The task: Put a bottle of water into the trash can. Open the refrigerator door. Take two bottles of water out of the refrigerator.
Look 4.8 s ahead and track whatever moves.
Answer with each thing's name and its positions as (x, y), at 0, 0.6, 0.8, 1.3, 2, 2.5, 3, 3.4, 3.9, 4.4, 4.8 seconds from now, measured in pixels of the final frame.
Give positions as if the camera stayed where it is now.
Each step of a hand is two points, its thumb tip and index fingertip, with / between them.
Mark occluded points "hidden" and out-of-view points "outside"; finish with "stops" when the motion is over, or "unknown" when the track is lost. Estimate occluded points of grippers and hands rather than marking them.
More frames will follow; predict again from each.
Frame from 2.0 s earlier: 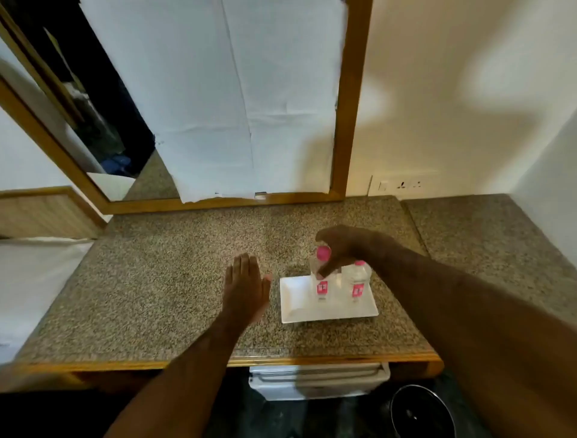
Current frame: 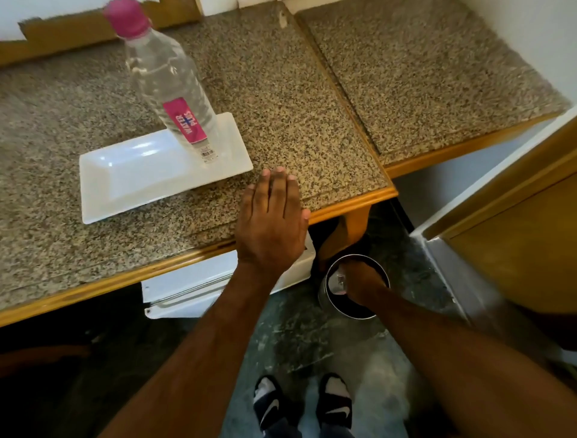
white mini refrigerator door: (225, 291) (225, 291) (225, 291) (225, 297) (233, 293) (232, 291) (233, 302) (248, 321) (282, 339) (304, 336) (313, 347)
left hand: (301, 207)/(284, 182) (301, 208)/(284, 180) (278, 269)/(263, 232) (177, 321)/(166, 300) (181, 313)/(175, 300) (172, 322)/(174, 299) (183, 351)/(183, 323) (206, 392)/(205, 365) (261, 389)/(266, 377) (258, 332)/(265, 315) (266, 302)/(279, 292)
right hand: (345, 282)/(342, 274) (343, 298)/(344, 274) (316, 299)/(314, 279) (226, 305)/(232, 288) (214, 301)/(217, 280) (217, 297)/(216, 282) (225, 321)/(219, 298) (234, 356)/(238, 330) (274, 371)/(273, 364) (299, 382)/(299, 362) (268, 345)/(282, 334)

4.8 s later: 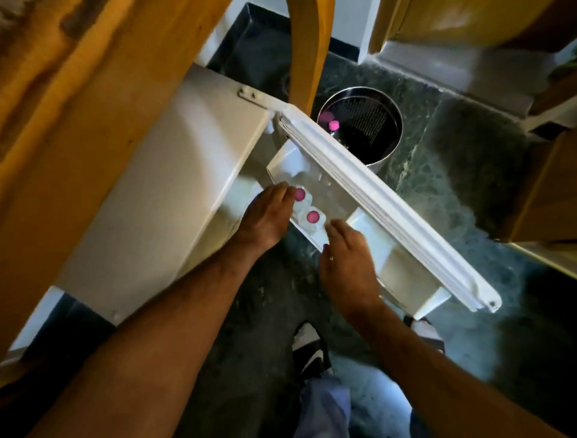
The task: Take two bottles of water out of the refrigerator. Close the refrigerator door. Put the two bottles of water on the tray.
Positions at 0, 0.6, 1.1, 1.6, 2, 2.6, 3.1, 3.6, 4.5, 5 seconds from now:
white mini refrigerator door: (371, 212) (371, 212) (371, 212) (371, 212) (371, 212) (395, 226) (305, 266) (224, 259) hidden hidden
clear water bottle with pink cap: (300, 198) (303, 201) (300, 206) (318, 231) (384, 311) (382, 376) outside (171, 424) hidden hidden
clear water bottle with pink cap: (312, 219) (319, 217) (311, 231) (350, 261) (521, 269) (499, 275) (366, 335) (261, 312) hidden hidden
left hand: (282, 218)/(287, 195) (287, 209)/(302, 190) (296, 213)/(294, 208) (321, 239)/(296, 217) (371, 309)/(335, 296) (369, 377)/(343, 377) outside (173, 422)/(144, 421) unknown
right hand: (327, 251)/(331, 225) (305, 229)/(311, 204) (316, 246)/(312, 224) (356, 270)/(350, 234) (529, 249)/(495, 219) (496, 263)/(438, 240) (345, 330)/(297, 302) (241, 310)/(199, 285) unknown

